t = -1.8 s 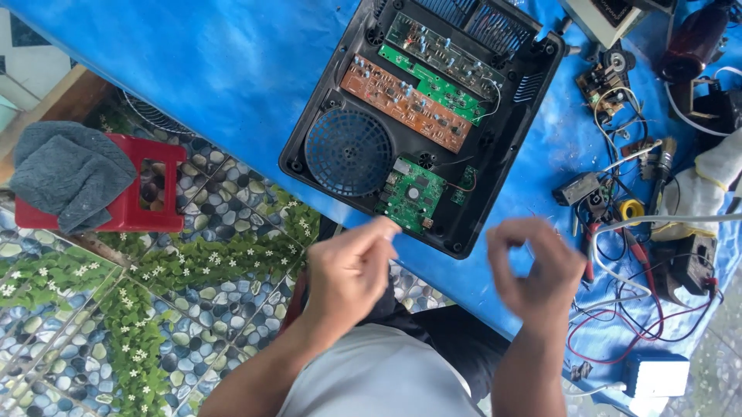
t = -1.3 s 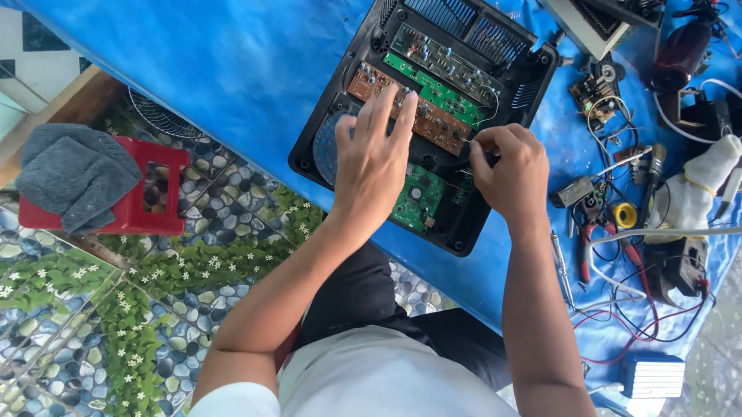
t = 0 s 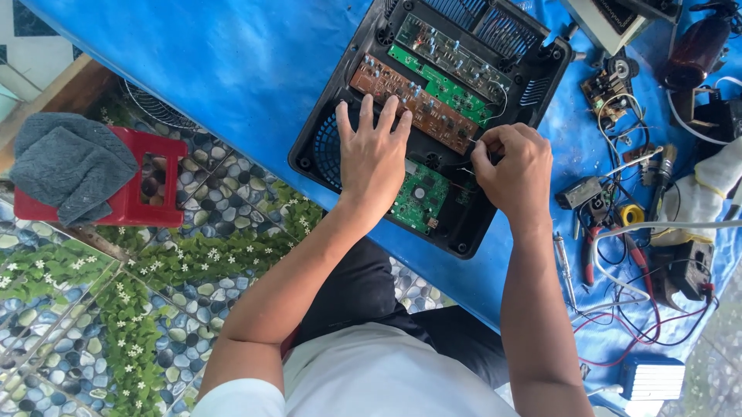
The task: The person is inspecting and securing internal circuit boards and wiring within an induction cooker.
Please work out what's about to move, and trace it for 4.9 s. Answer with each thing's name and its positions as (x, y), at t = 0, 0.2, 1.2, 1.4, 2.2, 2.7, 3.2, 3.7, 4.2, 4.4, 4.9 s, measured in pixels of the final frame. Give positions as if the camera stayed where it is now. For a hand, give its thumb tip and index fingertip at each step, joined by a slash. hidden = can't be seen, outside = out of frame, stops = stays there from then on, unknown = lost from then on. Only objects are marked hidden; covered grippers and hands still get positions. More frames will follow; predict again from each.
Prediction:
right hand: (484, 145)/(482, 149) (482, 144)/(481, 148) (479, 143)/(478, 148) (477, 143)/(479, 148) (476, 139)/(475, 147) (477, 145)/(473, 142) (464, 175)/(465, 168) (459, 179)/(461, 174) (458, 180)/(457, 175) stops

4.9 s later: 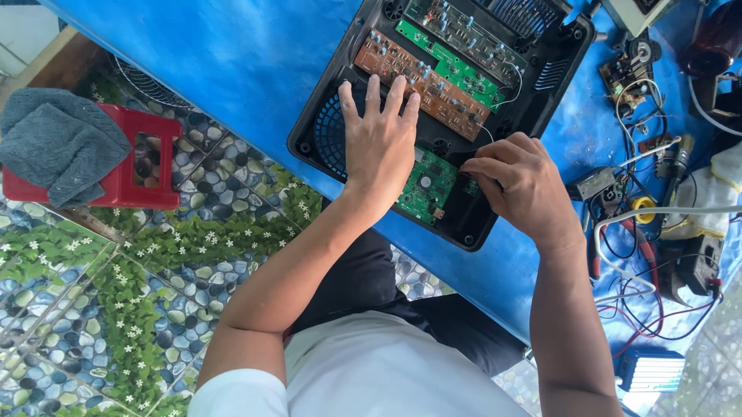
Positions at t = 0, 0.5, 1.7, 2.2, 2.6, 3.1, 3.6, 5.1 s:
short white wire: (489, 134) (489, 134) (487, 133) (488, 134) (488, 134) (488, 132) (489, 134) (491, 154)
left hand: (404, 126)/(414, 94) (402, 130)/(414, 93) (405, 131)/(414, 92) (402, 132)/(414, 93) (405, 132)/(415, 93) (406, 131)/(414, 92) (405, 131)/(415, 92) (340, 114)/(332, 72)
right hand: (470, 171)/(464, 165) (469, 170)/(463, 164) (463, 169)/(460, 163) (461, 169)/(458, 157) (464, 167)/(462, 157) (464, 166)/(464, 162) (467, 164)/(467, 168) (513, 134)/(490, 120)

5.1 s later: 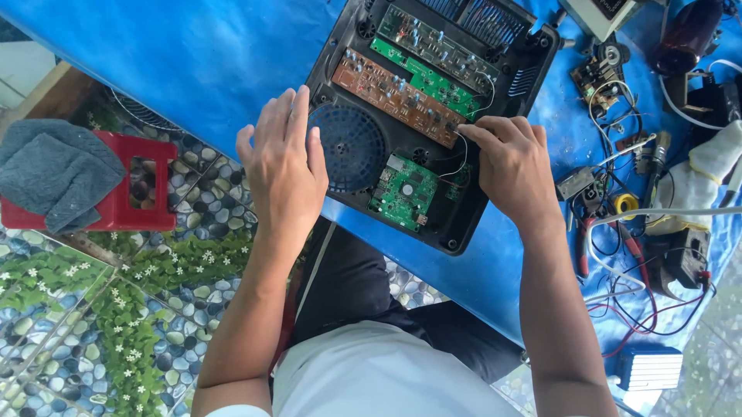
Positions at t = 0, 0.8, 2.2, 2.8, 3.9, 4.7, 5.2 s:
left hand: (315, 129)/(304, 90) (310, 132)/(303, 93) (248, 218)/(259, 213) (351, 229)/(345, 226) (303, 221)/(299, 226) (320, 226)/(319, 234) (321, 230)/(317, 240)
right hand: (485, 139)/(462, 126) (480, 139)/(457, 136) (579, 164)/(588, 148) (607, 164)/(624, 148) (605, 159)/(617, 145) (572, 163)/(589, 147) (568, 157)/(579, 142)

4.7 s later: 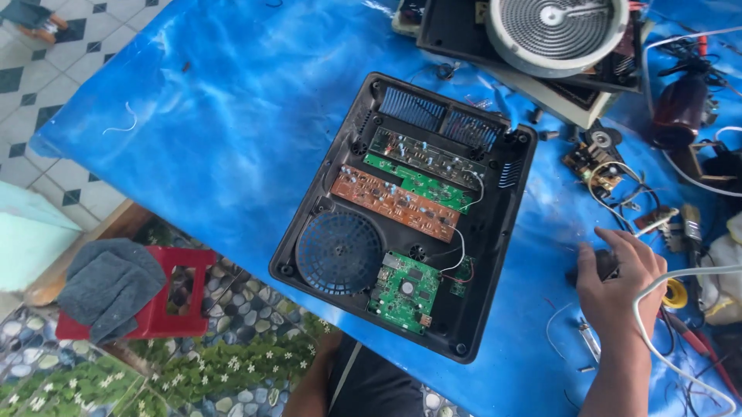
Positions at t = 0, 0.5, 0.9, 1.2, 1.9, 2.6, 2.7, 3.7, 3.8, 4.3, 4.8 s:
thin white jumper wire: (482, 190) (482, 190) (482, 190) (480, 194) (475, 203) hidden hidden (479, 183) (479, 184) (473, 202) (472, 201)
left hand: (341, 326)/(340, 334) (345, 330)/(342, 341) (311, 303)/(313, 304) (218, 299)/(225, 293) (346, 196)/(343, 165) (344, 211)/(353, 198) (343, 210)/(353, 199) (341, 211)/(353, 197) (342, 211)/(353, 197) (404, 203)/(401, 181) (446, 207)/(439, 216)
right hand: (583, 249)/(597, 231) (572, 244)/(581, 228) (465, 204)/(462, 190) (440, 209)/(442, 199) (445, 208)/(444, 197) (453, 212)/(450, 207) (456, 213)/(453, 208) (450, 220)/(454, 214) (451, 220)/(454, 215) (454, 213)/(449, 204) (456, 215)/(451, 206)

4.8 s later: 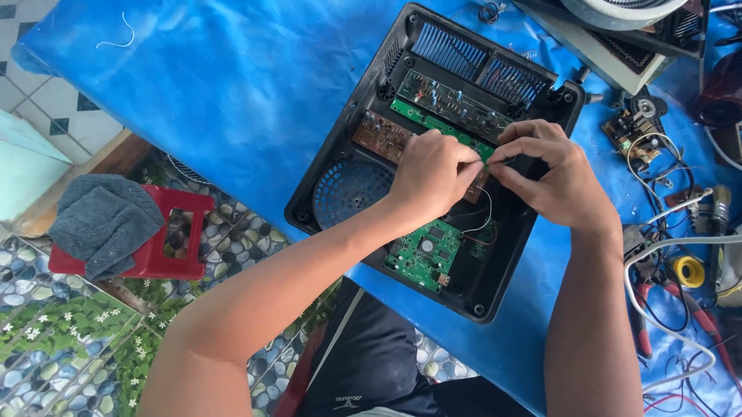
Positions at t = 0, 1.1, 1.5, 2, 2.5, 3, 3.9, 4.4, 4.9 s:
left hand: (482, 163)/(472, 173) (445, 144)/(454, 140) (489, 157)/(489, 154) (479, 167)/(476, 156) (480, 154)/(486, 147) (480, 156)/(488, 166) (395, 126)/(391, 121) (385, 153)/(399, 146) (370, 177)/(403, 155)
right hand: (494, 172)/(490, 162) (502, 166)/(501, 159) (500, 167)/(499, 159) (504, 168)/(500, 158) (494, 169)/(496, 155) (492, 172)/(493, 163) (481, 186)/(489, 179) (480, 184)/(487, 179) (478, 183)/(484, 182)

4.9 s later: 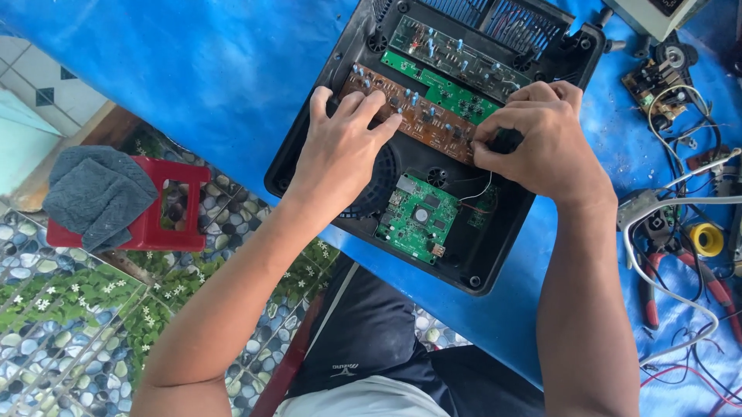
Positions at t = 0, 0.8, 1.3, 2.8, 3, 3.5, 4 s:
left hand: (358, 142)/(393, 117) (363, 140)/(392, 117) (373, 138)/(391, 116) (463, 129)/(470, 109) (467, 131)/(471, 115) (469, 127)/(475, 112) (477, 120)/(460, 132)
right hand: (476, 147)/(481, 145) (464, 145)/(472, 144) (467, 144)/(476, 139) (482, 129)/(482, 121) stops

